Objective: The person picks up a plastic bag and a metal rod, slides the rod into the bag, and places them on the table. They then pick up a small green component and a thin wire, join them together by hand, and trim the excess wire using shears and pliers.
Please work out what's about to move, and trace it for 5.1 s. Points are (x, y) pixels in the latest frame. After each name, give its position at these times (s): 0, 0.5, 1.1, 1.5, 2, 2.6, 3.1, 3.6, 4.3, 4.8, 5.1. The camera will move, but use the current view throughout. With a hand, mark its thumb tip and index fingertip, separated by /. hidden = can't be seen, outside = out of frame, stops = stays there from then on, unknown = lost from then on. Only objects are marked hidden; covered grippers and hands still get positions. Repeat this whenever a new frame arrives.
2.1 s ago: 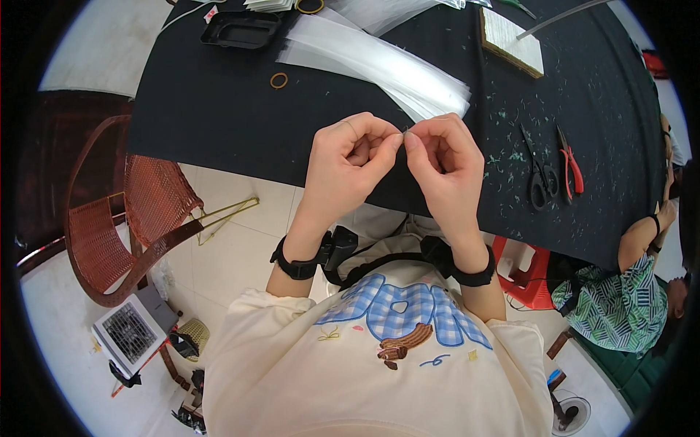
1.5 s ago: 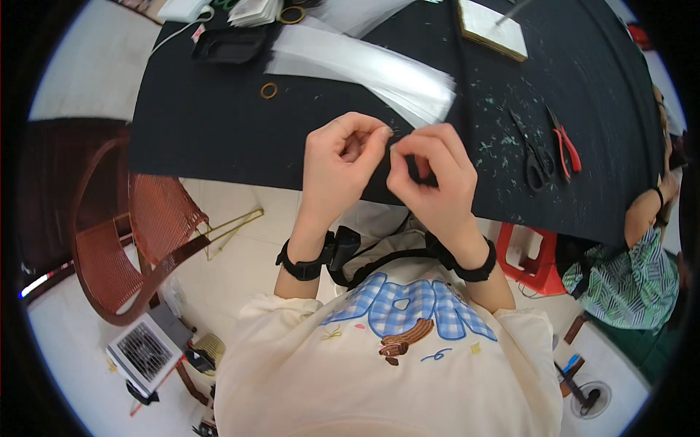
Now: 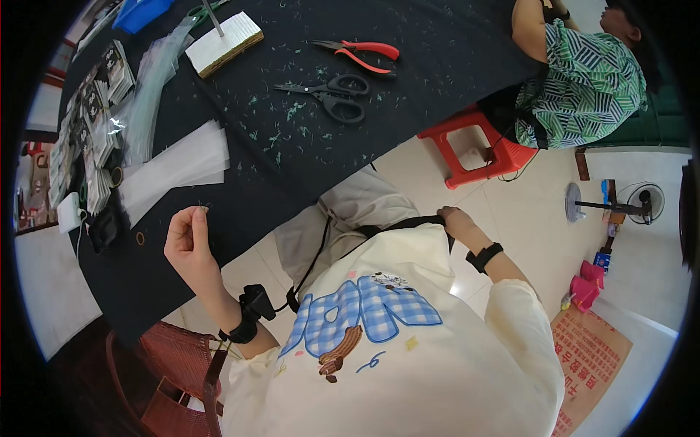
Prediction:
small metal hook with green piece and thin wire: (206, 209) (202, 209) (196, 207) (198, 204) (200, 203) (205, 202) (209, 200) (212, 195) (209, 196) (217, 199) (217, 193)
left hand: (199, 212)/(202, 211) (194, 210)/(198, 208) (189, 210)/(192, 209) (189, 207)/(192, 205) (194, 205)/(196, 204) (198, 205)/(200, 204) (202, 204)/(205, 202) (206, 200)/(209, 200) (201, 199)/(205, 198) (209, 204)/(212, 202) (210, 200)/(212, 198)
right hand: (441, 221)/(439, 217) (464, 232)/(460, 234) (480, 204)/(479, 194) (565, 120)/(563, 114) (576, 93)/(562, 76) (443, 253)/(440, 249) (446, 256)/(443, 252) (447, 260)/(443, 255) (445, 258)/(440, 253) (432, 258)/(427, 252) (445, 267)/(439, 261)

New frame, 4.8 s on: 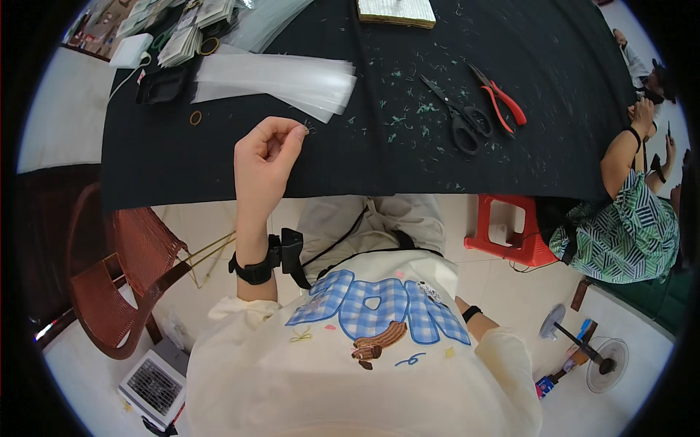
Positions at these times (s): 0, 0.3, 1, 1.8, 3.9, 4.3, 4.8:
small metal hook with green piece and thin wire: (307, 130) (312, 126) (299, 126) (286, 121) (283, 117) (326, 118) (416, 128)
left hand: (298, 130)/(300, 129) (302, 127)/(303, 126) (291, 126)/(294, 125) (280, 120)/(281, 118) (276, 113)/(278, 111) (320, 113)/(324, 115) (405, 126)/(406, 128)
right hand: (432, 295)/(429, 287) (437, 309)/(434, 301) (440, 321)/(437, 312) (445, 355)/(455, 344) (620, 217)/(623, 202) unknown

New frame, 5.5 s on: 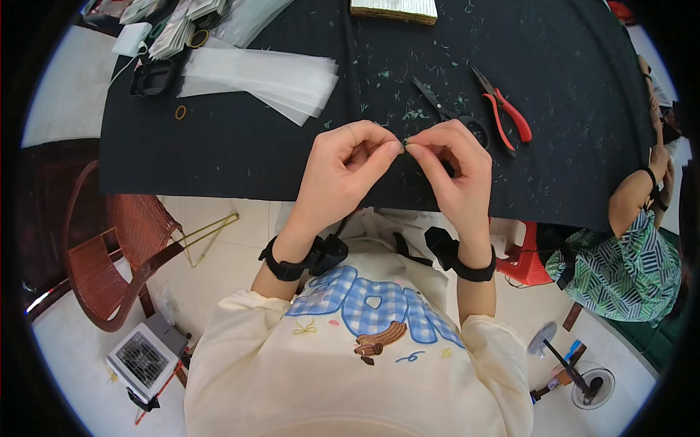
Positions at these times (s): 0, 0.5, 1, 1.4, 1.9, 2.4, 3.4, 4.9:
small metal hook with green piece and thin wire: (404, 146) (400, 156) (404, 147) (397, 145) (396, 134) (393, 131) (396, 135) (408, 144)
left hand: (392, 148)/(392, 150) (391, 154)/(391, 156) (393, 152)/(393, 152) (387, 149)/(386, 152) (389, 134)/(387, 138) (384, 130)/(383, 131) (387, 137)/(387, 136) (396, 147)/(395, 144)

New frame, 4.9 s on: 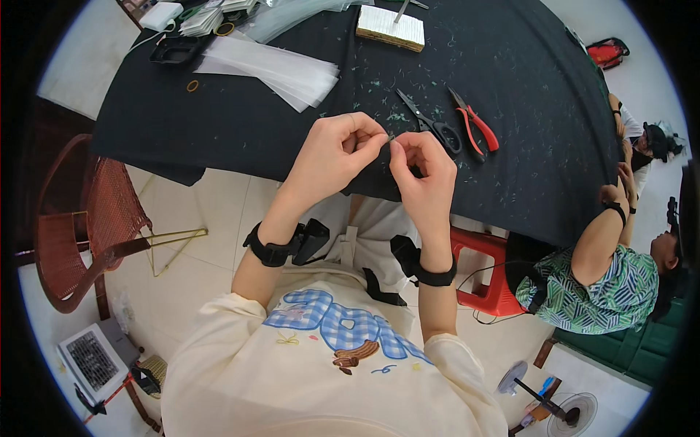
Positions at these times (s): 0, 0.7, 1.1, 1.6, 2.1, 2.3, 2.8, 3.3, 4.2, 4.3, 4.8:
small metal hook with green piece and thin wire: (390, 139) (388, 135) (390, 139) (389, 139) (387, 138) (381, 126) (386, 133) (382, 129) (385, 126) (381, 123) (363, 106)
red-handled needle-nose pliers: (472, 120) (472, 120) (472, 120) (472, 120) (472, 120) (472, 120) (472, 120) (472, 120) (480, 123) (502, 129) (395, 160)
left hand: (380, 140)/(379, 139) (379, 138)/(376, 138) (380, 142)/(377, 139) (379, 142)/(376, 141) (380, 137)/(376, 139) (374, 128)/(372, 130) (379, 137)/(376, 136) (375, 133)/(371, 134) (379, 130)/(375, 133) (377, 129)/(374, 132) (357, 111)/(357, 115)
right hand: (395, 148)/(397, 146) (394, 143)/(395, 142) (394, 150)/(395, 148) (393, 152)/(395, 149) (392, 153)/(396, 150) (397, 148)/(398, 148) (393, 144)/(395, 140) (398, 147)/(400, 147) (475, 130)/(485, 135) (492, 138)/(493, 146) (403, 176)/(399, 166)

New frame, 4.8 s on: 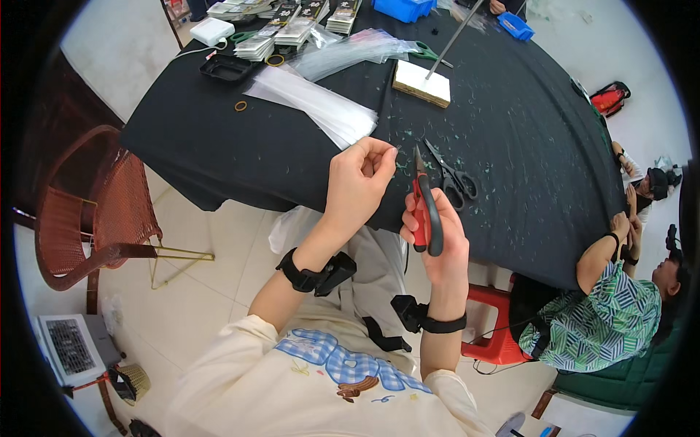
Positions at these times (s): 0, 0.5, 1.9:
red-handled needle-nose pliers: (423, 198) (408, 200) (405, 204)
right hand: (429, 212)/(426, 203) (414, 216)/(403, 211) (404, 211)/(397, 215)

